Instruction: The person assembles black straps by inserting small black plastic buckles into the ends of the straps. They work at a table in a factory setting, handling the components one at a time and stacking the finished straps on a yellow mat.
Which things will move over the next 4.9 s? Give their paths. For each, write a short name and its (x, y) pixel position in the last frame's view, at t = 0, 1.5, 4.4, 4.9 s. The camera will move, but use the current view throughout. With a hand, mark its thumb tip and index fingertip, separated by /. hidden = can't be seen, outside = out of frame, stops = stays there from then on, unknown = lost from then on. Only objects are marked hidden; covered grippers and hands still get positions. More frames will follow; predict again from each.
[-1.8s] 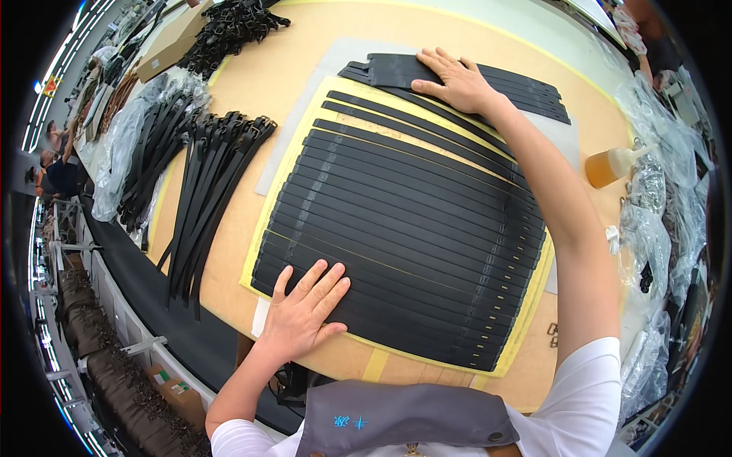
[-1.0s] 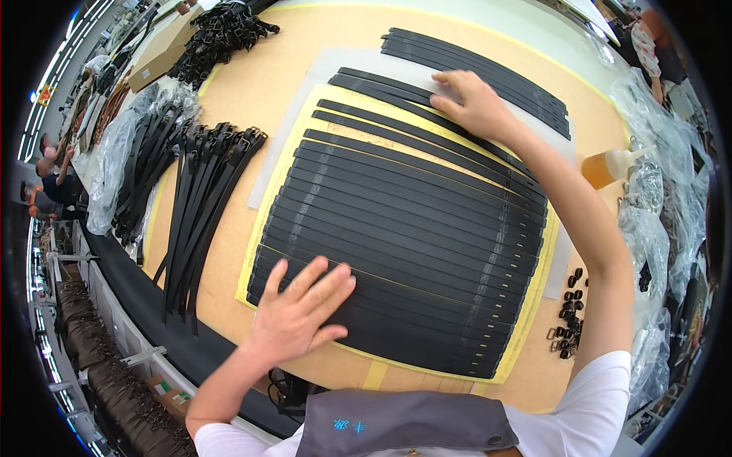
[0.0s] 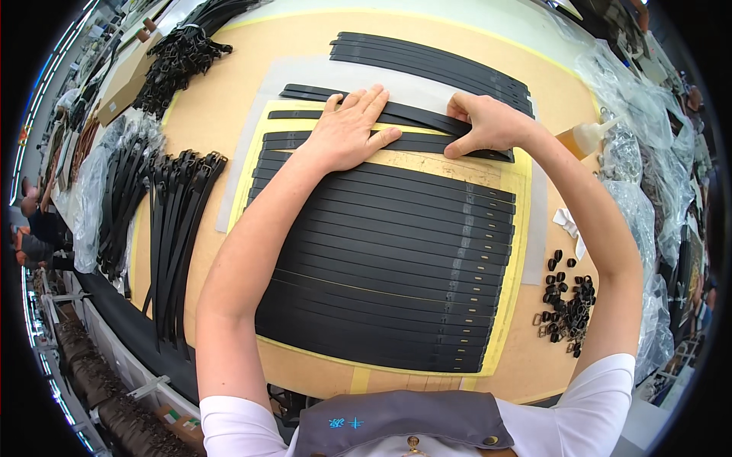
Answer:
small bunch of black straps: (406, 117) (427, 199) (363, 328) (363, 328)
single black strap: (406, 142) (424, 217) (358, 346) (358, 346)
left hand: (397, 131)/(381, 91) (277, 167)/(312, 118) (362, 363)/(360, 333) (361, 365)/(356, 334)
right hand: (452, 155)/(459, 119) (506, 292)/(518, 265) unknown

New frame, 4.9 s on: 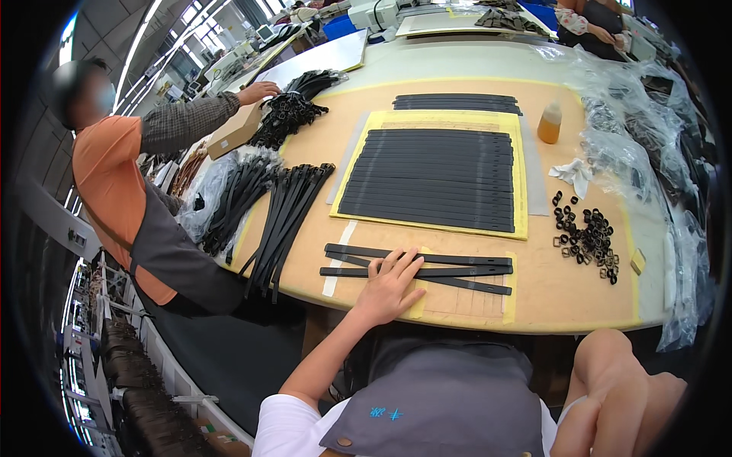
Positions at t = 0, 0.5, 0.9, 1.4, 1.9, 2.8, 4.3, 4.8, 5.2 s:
left hand: (421, 292)/(418, 260) (420, 293)/(417, 261) (419, 292)/(417, 262) (360, 287)/(348, 263) (343, 269)/(334, 249) (352, 267)/(344, 254) (379, 283)/(377, 270) (386, 286)/(382, 265) (414, 278)/(413, 258)

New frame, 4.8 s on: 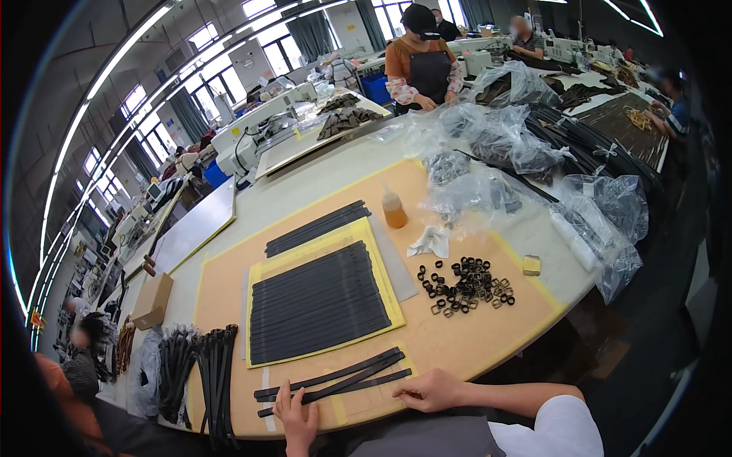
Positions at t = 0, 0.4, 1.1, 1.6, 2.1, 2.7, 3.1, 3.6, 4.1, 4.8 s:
left hand: (315, 407)/(304, 393) (330, 395)/(321, 380) (382, 404)/(379, 392) (376, 402)/(373, 390) (374, 400)/(370, 392) (373, 400)/(370, 392) (375, 402)/(370, 394) (377, 403)/(371, 398) (359, 404)/(353, 394) (343, 385)/(333, 362)
right hand: (405, 398)/(398, 395) (407, 398)/(398, 392) (384, 395)/(375, 382) (381, 394)/(377, 383) (378, 392)/(376, 389) (375, 393)/(372, 396) (375, 394)/(371, 397) (376, 396)/(375, 401) (401, 389)/(401, 386) (425, 278)/(420, 273)

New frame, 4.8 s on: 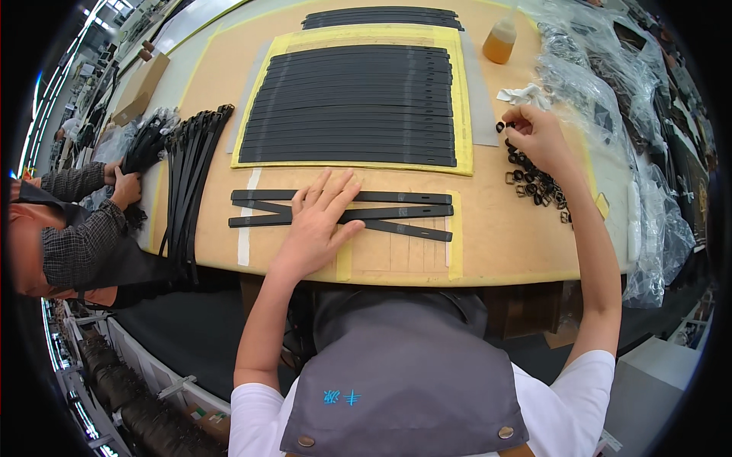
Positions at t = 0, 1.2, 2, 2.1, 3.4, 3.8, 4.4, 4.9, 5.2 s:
single black strap: (349, 215) (349, 215) (349, 248) (347, 252) (330, 250) (327, 251) (329, 251) (330, 252) (336, 253)
small black keeper loop: (508, 125) (437, 213) (453, 247) (438, 256) hidden hidden hidden hidden hidden
left hand: (360, 222)/(358, 186) (353, 172)/(353, 157) (420, 268)/(428, 248) (419, 271)/(429, 248) (391, 260)/(389, 250) (389, 262)/(389, 250) (394, 262)/(392, 251) (397, 264)/(398, 251) (422, 260)/(409, 245)
right hand: (513, 135)/(510, 126) (444, 221)/(443, 205) (457, 254)/(458, 234) (445, 260)/(445, 239) (470, 213)/(469, 205) (561, 200)/(562, 196) (504, 201)/(506, 197) (496, 212)/(499, 207) (430, 263)/(427, 249)

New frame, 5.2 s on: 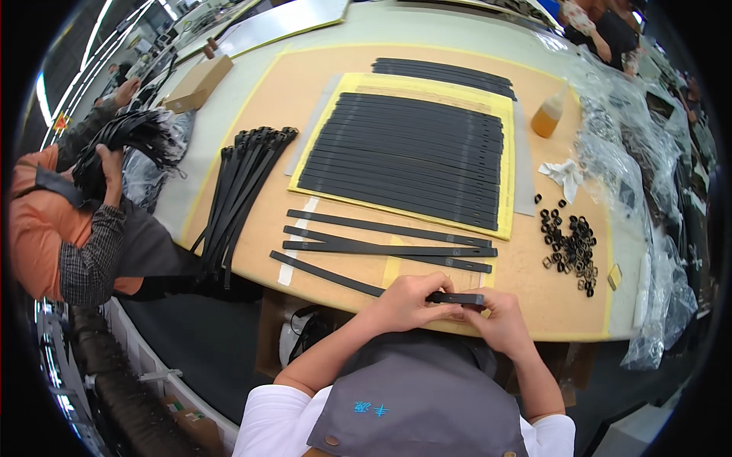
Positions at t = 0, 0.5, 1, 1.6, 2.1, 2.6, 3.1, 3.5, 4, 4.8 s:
single black strap: (375, 291) (364, 294) (370, 298) (373, 291) (375, 290) (398, 290) (394, 292) (386, 289) (383, 291) (369, 296)
small strap buckle: hidden hidden hidden hidden (507, 220) (485, 302) (480, 301) (461, 301) (469, 302) hidden
left hand: (456, 309)/(447, 294) (450, 292)/(445, 282) (459, 298)/(455, 295) (464, 310)/(460, 298) (466, 319)/(459, 303) (464, 311)/(470, 297) (463, 307)/(467, 295) (462, 308)/(464, 295) (461, 311)/(462, 297) (463, 309)/(455, 307)
right hand: (461, 313)/(460, 300) (503, 260)/(504, 249) (465, 296)/(470, 281) (598, 192)/(594, 192) (506, 221)/(510, 222) (499, 302)/(500, 299) (487, 308)/(489, 301) (472, 309)/(475, 300) (471, 307)/(472, 291) (470, 308)/(479, 289)

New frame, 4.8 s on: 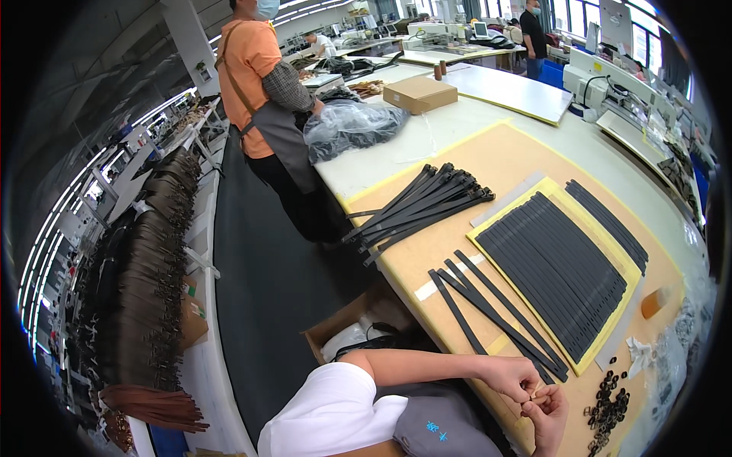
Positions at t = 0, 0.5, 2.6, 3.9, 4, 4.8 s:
left hand: (522, 401)/(516, 396) (517, 401)/(515, 395) (519, 393)/(531, 383) (507, 404)/(518, 396) stops
right hand: (526, 404)/(540, 395) (521, 403)/(532, 397) (536, 405)/(534, 392) (513, 402)/(508, 396) stops

